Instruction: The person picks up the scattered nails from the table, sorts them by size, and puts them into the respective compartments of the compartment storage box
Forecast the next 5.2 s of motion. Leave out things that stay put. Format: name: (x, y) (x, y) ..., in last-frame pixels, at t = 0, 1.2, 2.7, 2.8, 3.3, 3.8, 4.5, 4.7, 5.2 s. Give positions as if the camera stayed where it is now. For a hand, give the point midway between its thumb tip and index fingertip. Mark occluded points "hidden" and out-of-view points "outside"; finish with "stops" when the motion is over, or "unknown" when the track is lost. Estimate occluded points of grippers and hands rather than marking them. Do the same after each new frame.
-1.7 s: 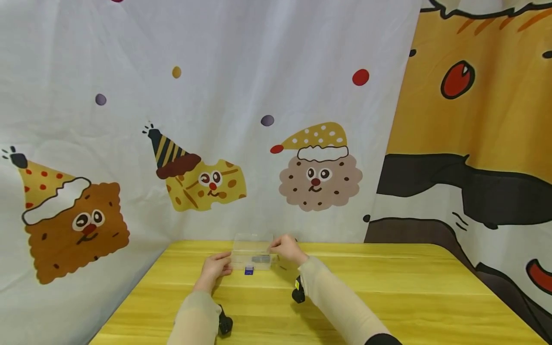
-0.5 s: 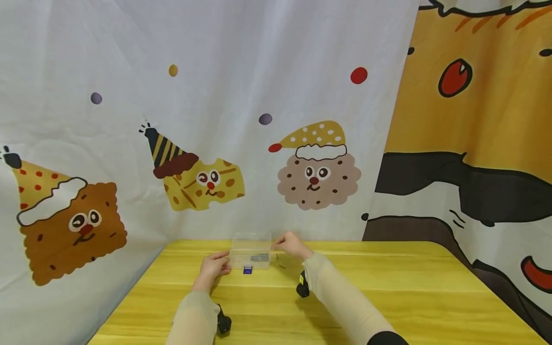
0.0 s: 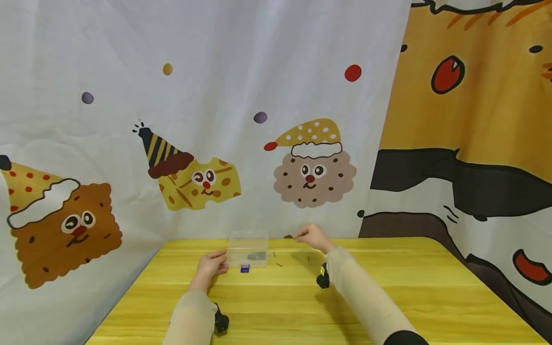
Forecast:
small dark nail: (308, 259) (308, 259) (307, 262) (307, 261) (307, 261) (306, 261) (307, 254) (308, 252) (309, 248)
right hand: (296, 241) (309, 259) (309, 260) (309, 260) (309, 261) (308, 263) (311, 263) (311, 260) (312, 249)

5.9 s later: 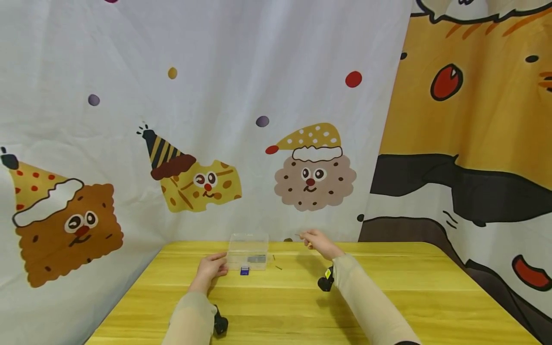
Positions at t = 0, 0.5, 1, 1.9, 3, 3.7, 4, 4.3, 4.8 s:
small dark nail: (298, 235) (296, 237) (281, 243) (267, 252) hidden hidden hidden hidden hidden
right hand: (301, 237) (295, 240) (285, 248) (268, 254) (267, 257) (282, 261) (282, 267) stops

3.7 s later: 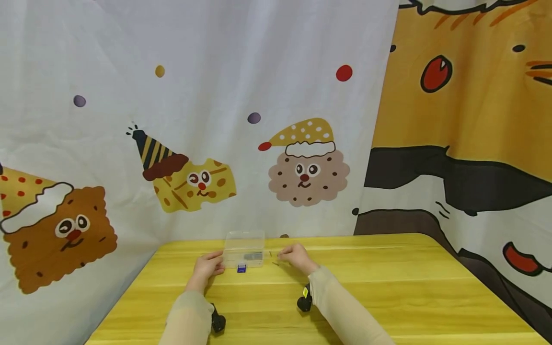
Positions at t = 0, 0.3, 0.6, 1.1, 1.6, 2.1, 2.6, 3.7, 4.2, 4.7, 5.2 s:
small dark nail: (276, 264) (276, 264) (275, 264) (275, 263) (275, 263) (279, 257) (282, 243) (272, 236) (266, 242) (261, 250) (259, 254)
right hand: (279, 257) (279, 263) (278, 266) (278, 266) (279, 266) (282, 259) (284, 245) (274, 237) (266, 244) (262, 254) (261, 259)

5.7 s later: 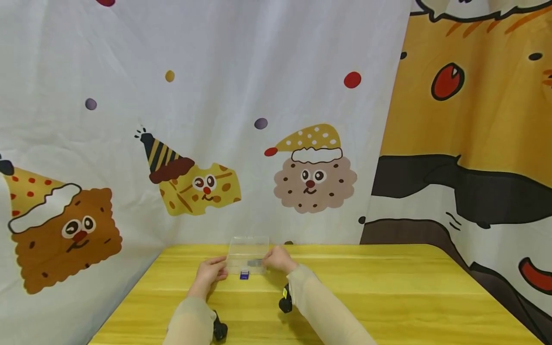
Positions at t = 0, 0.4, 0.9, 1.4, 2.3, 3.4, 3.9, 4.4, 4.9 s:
small dark nail: (274, 260) (274, 260) (274, 260) (274, 260) (276, 261) hidden (277, 250) (280, 247) (280, 243)
right hand: (264, 267) (265, 263) (276, 250) (277, 256) (277, 262) (282, 261) (279, 251) (281, 248) (282, 245)

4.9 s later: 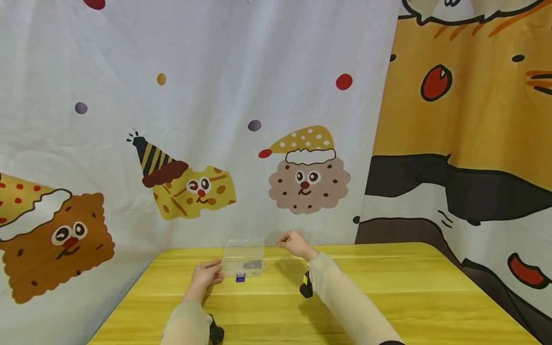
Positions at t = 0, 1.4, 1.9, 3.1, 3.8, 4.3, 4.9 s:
small dark nail: (276, 244) (264, 247) (260, 248) (255, 254) (254, 260) hidden hidden
right hand: (278, 246) (265, 248) (261, 249) (256, 257) (256, 262) stops

